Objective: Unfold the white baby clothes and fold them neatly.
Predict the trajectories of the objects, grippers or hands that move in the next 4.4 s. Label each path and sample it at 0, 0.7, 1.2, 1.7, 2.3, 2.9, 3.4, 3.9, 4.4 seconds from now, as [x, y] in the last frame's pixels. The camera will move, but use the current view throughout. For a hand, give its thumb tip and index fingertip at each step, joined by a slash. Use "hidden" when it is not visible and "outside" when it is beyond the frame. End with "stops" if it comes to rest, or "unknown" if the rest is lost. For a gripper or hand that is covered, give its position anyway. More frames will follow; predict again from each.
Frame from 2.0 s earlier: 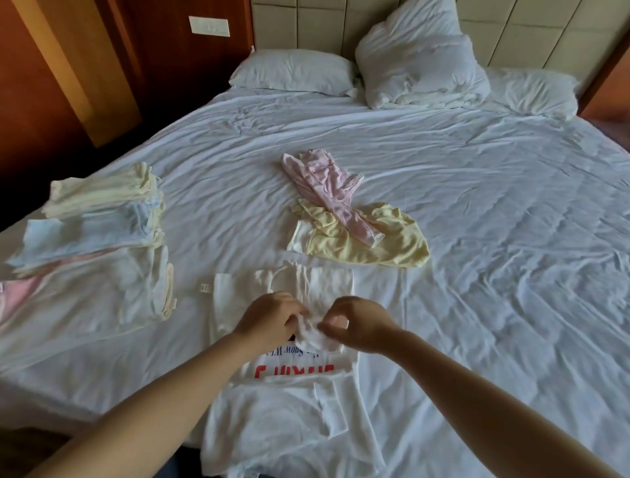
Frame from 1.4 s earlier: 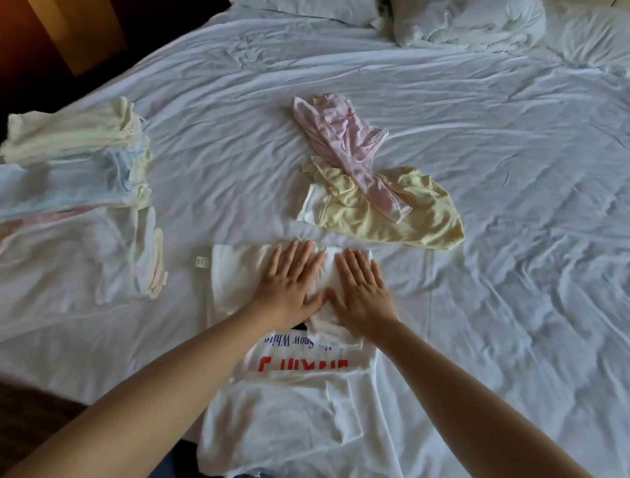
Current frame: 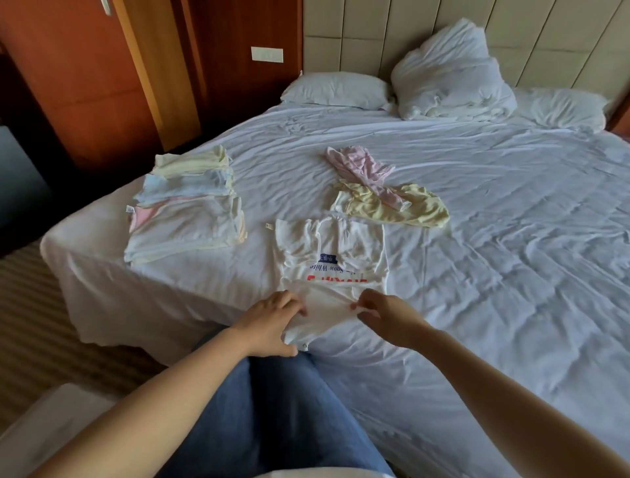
white printed baby romper: [329, 278] [328, 270] [329, 266] [330, 267] [331, 268] [330, 271] [326, 273] [325, 270] [314, 244]
left hand: [298, 349]/[306, 312] [285, 359]/[298, 318] [288, 309]/[297, 298] [298, 277]/[295, 268] [285, 212]/[282, 215] [316, 240]/[315, 232] [307, 255]/[296, 241] [282, 255]/[283, 243] [260, 220]/[263, 204]
right hand: [359, 312]/[360, 306] [360, 288]/[366, 286] [360, 293]/[365, 289] [365, 266]/[368, 264] [350, 213]/[352, 215] [340, 235]/[337, 221] [341, 250]/[343, 233] [359, 250]/[364, 237] [354, 222]/[347, 206]

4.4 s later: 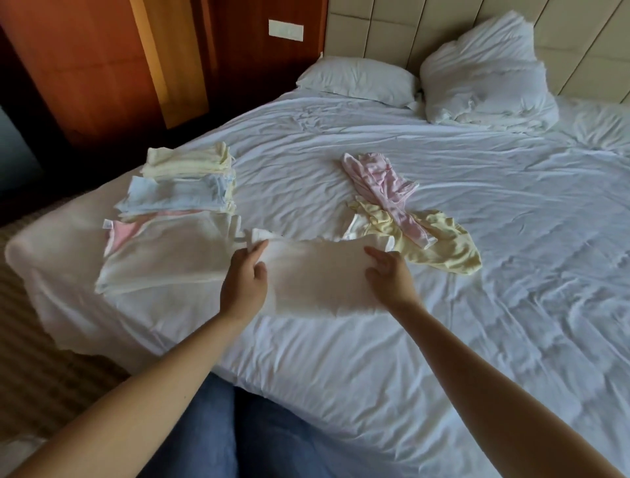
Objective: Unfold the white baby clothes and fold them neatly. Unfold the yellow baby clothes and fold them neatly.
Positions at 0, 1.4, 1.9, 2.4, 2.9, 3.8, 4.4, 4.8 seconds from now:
white printed baby romper: [320, 276] [160, 241] [168, 244] [177, 243] stops
yellow baby romper with white collar: [418, 243] [418, 243] [418, 243] [418, 243] [418, 243] [404, 259] [388, 316] [397, 319]
left hand: [259, 262]/[264, 240] [147, 222]/[156, 212] [173, 250]/[169, 230] [274, 258]/[274, 235] [380, 264]/[382, 243] [370, 259]/[370, 261] [351, 324]/[351, 325] [310, 332]/[309, 331]
right hand: [372, 273]/[365, 250] [185, 225]/[198, 205] [183, 248]/[198, 222] [301, 263]/[299, 238] [423, 269]/[419, 248] [430, 273]/[425, 277] [421, 342]/[430, 357] [344, 309]/[335, 306]

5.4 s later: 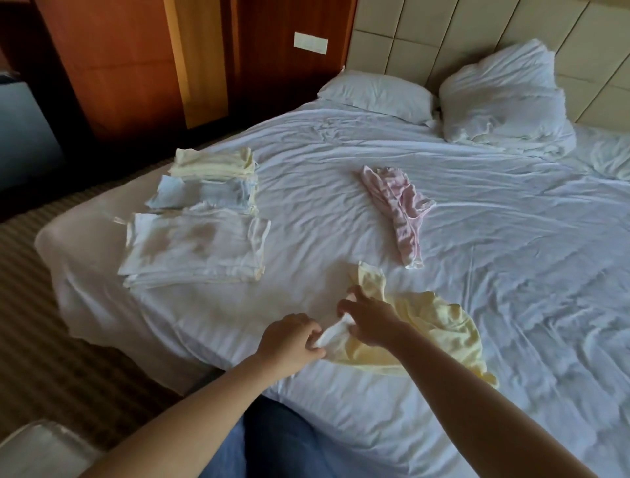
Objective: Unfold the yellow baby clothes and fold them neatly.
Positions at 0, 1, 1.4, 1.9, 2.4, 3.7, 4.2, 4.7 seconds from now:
yellow baby romper with white collar: [411, 333] [399, 213] [403, 184] [397, 346] [392, 358] [392, 325] [382, 331] [377, 330]
left hand: [326, 347]/[314, 338] [409, 28]/[410, 33] outside [385, 315]/[383, 303] [386, 365]/[374, 348] [359, 254]/[358, 236] [358, 278]/[368, 262] [366, 283]/[348, 279]
right hand: [349, 323]/[339, 309] [497, 75]/[502, 75] [567, 14]/outside [452, 301]/[449, 297] [458, 369]/[457, 381] [467, 286]/[455, 289] [445, 323]/[446, 305] [431, 317]/[430, 320]

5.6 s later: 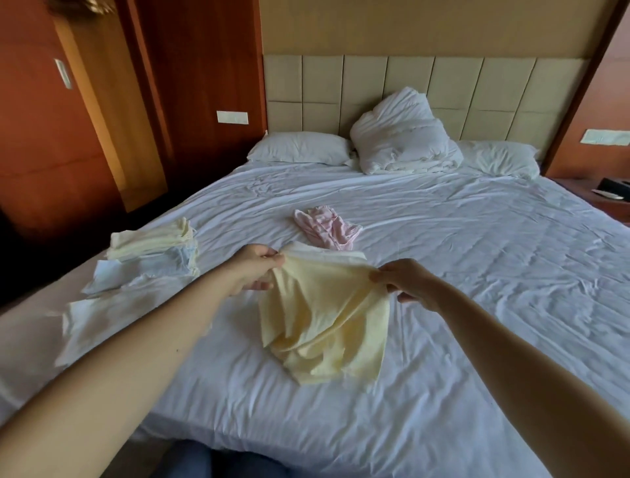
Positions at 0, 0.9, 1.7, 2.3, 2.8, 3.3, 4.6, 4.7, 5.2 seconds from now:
yellow baby romper with white collar: [325, 313] [319, 254] [300, 218] [296, 325] [293, 328] [293, 324] [294, 336] [294, 336] [295, 329]
left hand: [285, 256]/[283, 260] [263, 103]/[258, 113] [248, 208]/[247, 206] [246, 408]/[248, 401] [259, 376]/[250, 405] [254, 370]/[259, 374] [268, 409]/[267, 416] [277, 397]/[278, 403] [332, 407]/[331, 389]
right hand: [371, 276]/[371, 279] [393, 115]/[391, 119] [346, 208]/[345, 201] [348, 385]/[345, 380] [338, 364]/[344, 388] [337, 359]/[338, 364] [336, 416]/[321, 411] [337, 412]/[318, 408] [371, 378]/[351, 359]

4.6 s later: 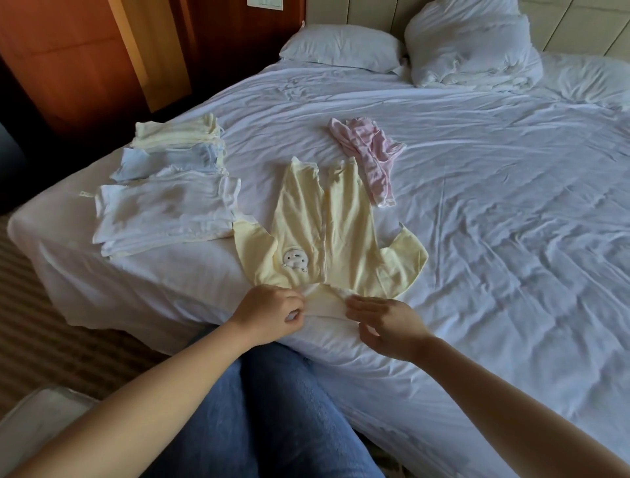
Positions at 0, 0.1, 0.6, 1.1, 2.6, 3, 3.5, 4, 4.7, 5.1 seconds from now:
yellow baby romper with white collar: [328, 246] [328, 245] [329, 240] [332, 232] [332, 237] [322, 235] [319, 236] [322, 241] [317, 245] [323, 243]
left hand: [297, 309]/[295, 315] [307, 300]/[306, 305] [360, 316]/[360, 300] [371, 274]/[370, 276] [398, 287]/[394, 263] [330, 218]/[332, 232] [318, 278]/[322, 266] [287, 270]/[293, 267] [259, 267]/[249, 270] [257, 270]/[244, 267]
right hand: [363, 324]/[347, 319] [365, 321]/[345, 315] [402, 297]/[383, 276] [403, 267]/[394, 260] [425, 231]/[424, 232] [346, 219]/[340, 233] [343, 281]/[343, 255] [338, 268]/[336, 253] [253, 226]/[251, 209] [249, 233]/[246, 224]

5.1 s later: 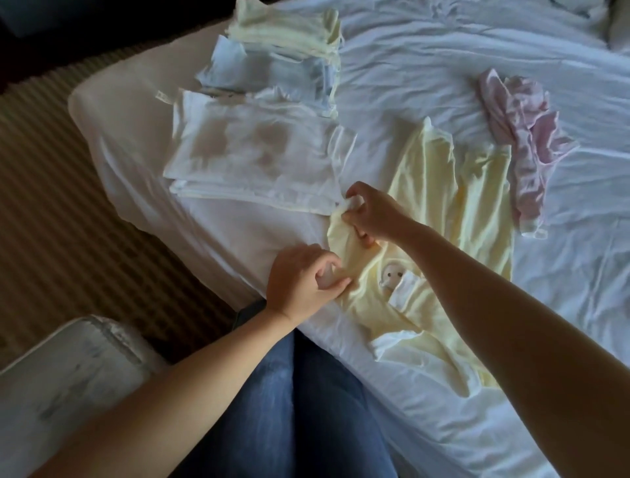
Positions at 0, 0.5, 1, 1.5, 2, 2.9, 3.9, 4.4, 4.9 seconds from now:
yellow baby romper with white collar: [438, 266] [439, 274] [446, 263] [448, 262] [441, 271] [441, 271] [414, 295] [428, 283] [422, 302]
left hand: [349, 277]/[334, 267] [351, 277]/[350, 273] [397, 318]/[403, 302] [412, 337]/[416, 286] [379, 357]/[421, 330] [405, 360]/[414, 350] [401, 148]/[393, 150] [415, 143]/[411, 139] [385, 221]/[396, 222]
right hand: [348, 216]/[347, 203] [437, 217]/[436, 230] [475, 330]/[470, 310] [452, 377]/[450, 314] [467, 389]/[461, 338] [490, 402]/[466, 379] [435, 164]/[436, 142] [471, 134]/[472, 129] [434, 264]/[426, 255]

